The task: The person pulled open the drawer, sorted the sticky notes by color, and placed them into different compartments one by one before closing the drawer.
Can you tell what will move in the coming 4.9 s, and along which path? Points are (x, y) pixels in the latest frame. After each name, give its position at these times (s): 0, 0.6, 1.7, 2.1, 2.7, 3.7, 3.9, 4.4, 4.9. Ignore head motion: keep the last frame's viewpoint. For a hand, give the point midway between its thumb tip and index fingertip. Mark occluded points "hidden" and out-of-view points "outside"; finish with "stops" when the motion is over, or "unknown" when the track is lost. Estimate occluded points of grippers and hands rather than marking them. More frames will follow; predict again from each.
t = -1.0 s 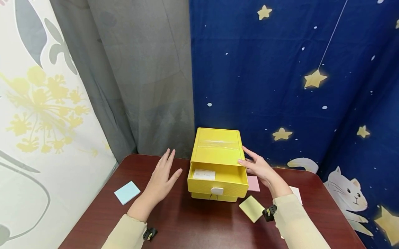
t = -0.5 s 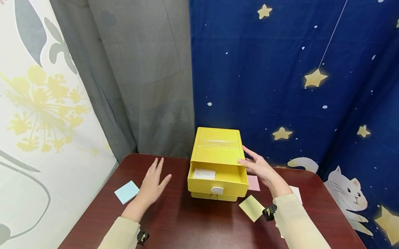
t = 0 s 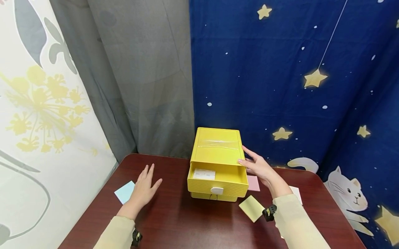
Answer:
light blue sticky note pad: (125, 192) (125, 192) (132, 189) (131, 190) (131, 193) (132, 193) (133, 192) (139, 188) (145, 185)
left hand: (153, 173) (140, 179) (124, 188) (124, 191) (123, 193) (121, 188) (123, 188) (131, 189) (136, 187)

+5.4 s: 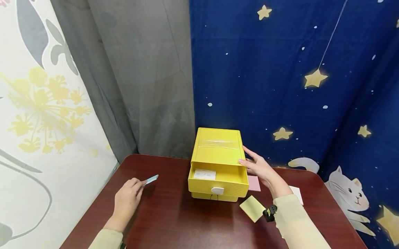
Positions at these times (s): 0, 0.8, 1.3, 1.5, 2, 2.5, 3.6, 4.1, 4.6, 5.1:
light blue sticky note pad: (150, 180) (161, 174) (166, 170) (168, 170) (174, 167) (182, 168) (204, 171) (209, 171) (217, 170) (221, 172)
left hand: (140, 185) (151, 178) (157, 175) (159, 174) (164, 173) (172, 175) (196, 175) (201, 175) (209, 173) (212, 171)

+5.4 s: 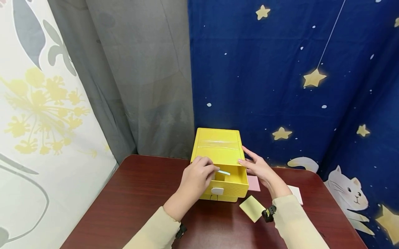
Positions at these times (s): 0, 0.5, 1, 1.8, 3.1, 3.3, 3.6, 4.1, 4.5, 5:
left hand: (214, 171) (215, 171) (214, 172) (213, 171) (206, 181) (204, 182) (202, 183) (202, 184) (203, 183) (203, 178)

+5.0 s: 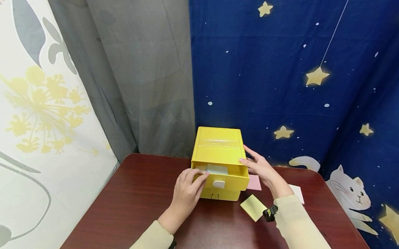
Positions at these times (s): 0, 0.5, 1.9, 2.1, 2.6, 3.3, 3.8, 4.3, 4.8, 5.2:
yellow drawer with white handle: (219, 178) (219, 175) (218, 171) stops
left hand: (204, 178) (204, 175) (205, 168) (204, 167) (203, 166) (199, 159) (197, 151) stops
right hand: (238, 153) (238, 152) (238, 152) (238, 152) (238, 152) (238, 152) (238, 152) (238, 152) (240, 152) (247, 159)

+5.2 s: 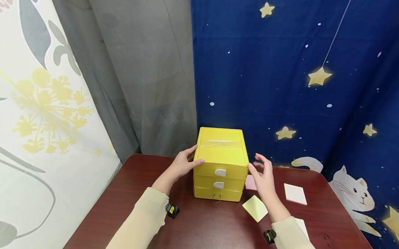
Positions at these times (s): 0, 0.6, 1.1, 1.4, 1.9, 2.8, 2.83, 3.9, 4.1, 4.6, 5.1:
yellow drawer with white handle: (219, 183) (219, 183) (219, 183) (219, 183) (219, 183) (219, 184) (219, 184) (219, 188) (219, 189) (219, 191) (219, 192)
right hand: (249, 160) (228, 185) (219, 186) (218, 186) (217, 185) (218, 189) (218, 189) (218, 196) (218, 197) (219, 200) (219, 203)

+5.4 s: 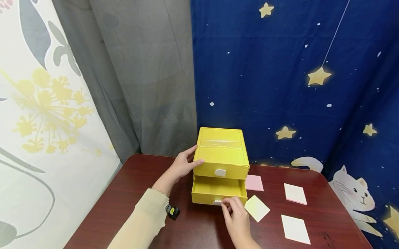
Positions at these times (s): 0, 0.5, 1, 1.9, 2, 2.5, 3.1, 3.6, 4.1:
right hand: (219, 205) (218, 207) (218, 209) (217, 210) (217, 209) (218, 210) (235, 198) (258, 188) (253, 197)

